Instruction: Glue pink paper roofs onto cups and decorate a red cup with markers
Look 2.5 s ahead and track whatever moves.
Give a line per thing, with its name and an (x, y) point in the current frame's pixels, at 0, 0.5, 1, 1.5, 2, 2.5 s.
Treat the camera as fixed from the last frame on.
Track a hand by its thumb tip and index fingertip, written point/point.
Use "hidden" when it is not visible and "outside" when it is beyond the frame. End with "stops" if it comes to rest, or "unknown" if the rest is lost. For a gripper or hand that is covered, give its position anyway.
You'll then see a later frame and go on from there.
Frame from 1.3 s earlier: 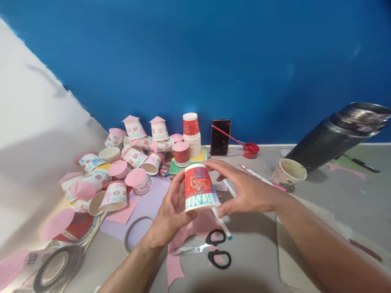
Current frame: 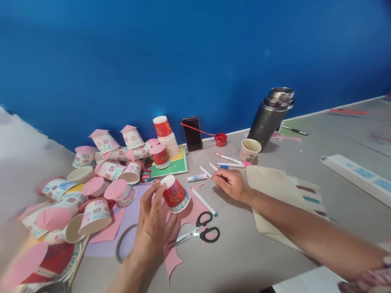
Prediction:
left hand: (170, 206)/(164, 184) (172, 208)/(165, 185) (169, 209)/(161, 185) (166, 204)/(155, 183) (165, 207)/(151, 183) (164, 217)/(149, 186)
right hand: (213, 177)/(216, 184) (196, 174)/(198, 187) (195, 186)/(200, 196) (193, 197)/(200, 200) (195, 202)/(197, 194) (196, 207)/(197, 190)

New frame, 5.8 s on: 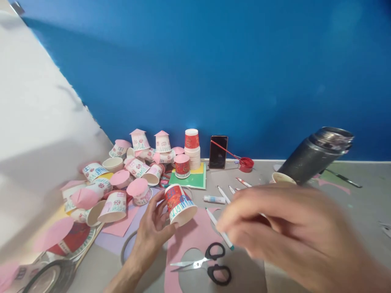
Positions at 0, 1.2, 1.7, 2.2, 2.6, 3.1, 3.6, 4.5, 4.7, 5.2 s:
red paper cup with blue and teal drawings: (180, 204) (184, 200) (188, 207) (194, 211) (195, 211) (195, 213) (193, 209) (197, 219) (200, 226) (207, 222)
white marker with teal end: (219, 228) (222, 220) (235, 207) (236, 209) (235, 207) (237, 206) (235, 204) (228, 208) (218, 213) (227, 206)
left hand: (178, 218)/(166, 192) (177, 222)/(174, 186) (183, 228)/(184, 191) (189, 233)/(188, 195) (187, 233)/(187, 194) (191, 234)/(190, 196) (192, 228)/(185, 192) (209, 247)/(193, 198) (212, 253)/(199, 201) (205, 270)/(194, 197)
right hand: (222, 226)/(226, 247) (224, 224)/(215, 221) (229, 208)/(228, 210) (229, 206)/(233, 211) (229, 205)/(231, 209) (230, 204)/(232, 209) (230, 202)/(231, 206) (215, 236)/(215, 202) (213, 257)/(207, 205) (222, 253)/(220, 196)

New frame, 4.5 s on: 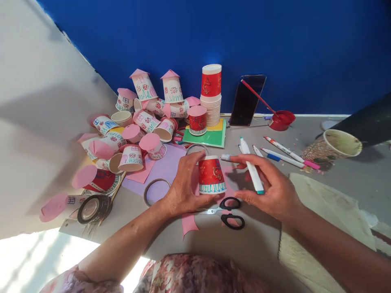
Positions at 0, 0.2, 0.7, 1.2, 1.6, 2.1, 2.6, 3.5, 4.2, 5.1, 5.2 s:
red paper cup with blue and teal drawings: (211, 175) (214, 181) (223, 179) (219, 191) (223, 182) (223, 181) (217, 182) stops
white marker with teal end: (252, 167) (237, 170) (253, 164) (240, 174) (247, 167) (250, 166) (261, 167) (271, 202) (264, 205) (272, 198) (270, 199)
left hand: (222, 200)/(206, 154) (224, 204)/(215, 157) (218, 220)/(208, 153) (219, 216)/(217, 161) (223, 215)/(216, 161) (223, 218)/(212, 156) (222, 208)/(217, 159) (209, 200)/(212, 160) (205, 201)/(215, 164) (209, 202)/(213, 163) (208, 202)/(214, 163)
right hand: (229, 192)/(233, 159) (224, 207)/(224, 162) (237, 208)/(241, 153) (225, 213)/(226, 166) (241, 218)/(238, 155) (238, 210)/(239, 155) (241, 198)/(247, 154) (248, 200)/(246, 198) (244, 203)/(240, 201) (248, 196)/(246, 193) (248, 198)/(246, 195)

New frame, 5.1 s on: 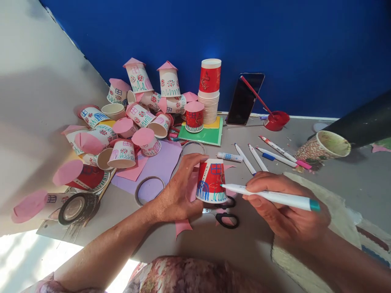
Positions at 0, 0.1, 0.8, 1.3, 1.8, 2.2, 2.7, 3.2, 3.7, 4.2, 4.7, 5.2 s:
white marker with teal end: (271, 196) (269, 197) (267, 196) (269, 197) (264, 199) (266, 197) (263, 194) (273, 187) stops
left hand: (204, 200)/(211, 160) (204, 201)/(211, 160) (203, 201)/(214, 161) (213, 204)/(211, 160) (208, 201)/(214, 162) (209, 202)/(215, 163) stops
right hand: (246, 195)/(245, 191) (246, 197)/(245, 193) (247, 195)/(244, 194) (249, 196)/(244, 194) (245, 198)/(243, 197) (247, 195)/(243, 195) (243, 192)/(242, 192) (251, 184)/(251, 186) (252, 185)/(251, 189) (249, 187)/(248, 190) (250, 190)/(248, 192) (254, 186)/(251, 191)

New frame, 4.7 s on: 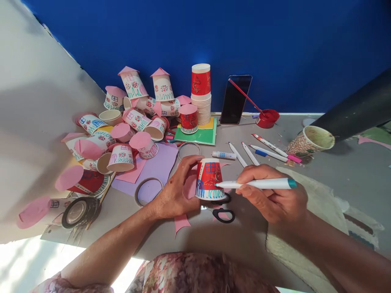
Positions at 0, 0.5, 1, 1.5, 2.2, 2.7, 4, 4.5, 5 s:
white marker with teal end: (257, 184) (258, 182) (256, 189) (251, 189) (253, 190) (261, 185) (244, 156) (228, 166) (250, 165)
left hand: (206, 201)/(205, 161) (206, 200)/(205, 161) (205, 201)/(207, 162) (204, 202)/(210, 165) (199, 202)/(209, 165) (205, 202)/(208, 163) (211, 203)/(205, 157) (214, 210)/(206, 156) (209, 199)/(202, 157)
right hand: (238, 185)/(237, 186) (242, 181)/(240, 186) (239, 190)/(236, 192) (235, 189)/(232, 190) (238, 190)/(235, 191) (242, 184)/(240, 188) (229, 196)/(230, 150) (216, 203)/(217, 160) (237, 169)/(234, 154)

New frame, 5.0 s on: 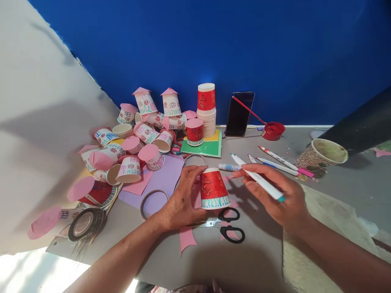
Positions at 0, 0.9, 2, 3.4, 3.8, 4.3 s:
white marker with teal end: (258, 179) (254, 201) (256, 199) (260, 196) (257, 198) (262, 197)
left hand: (216, 214)/(209, 170) (220, 216)/(214, 173) (223, 219)/(214, 173) (224, 220)/(211, 173) (223, 219)/(213, 173) (222, 218)/(211, 172)
right hand: (245, 183)/(241, 168) (239, 200)/(238, 201) (242, 196)/(240, 198) (244, 195)/(243, 201) (243, 198)/(242, 201) (246, 195)/(244, 200)

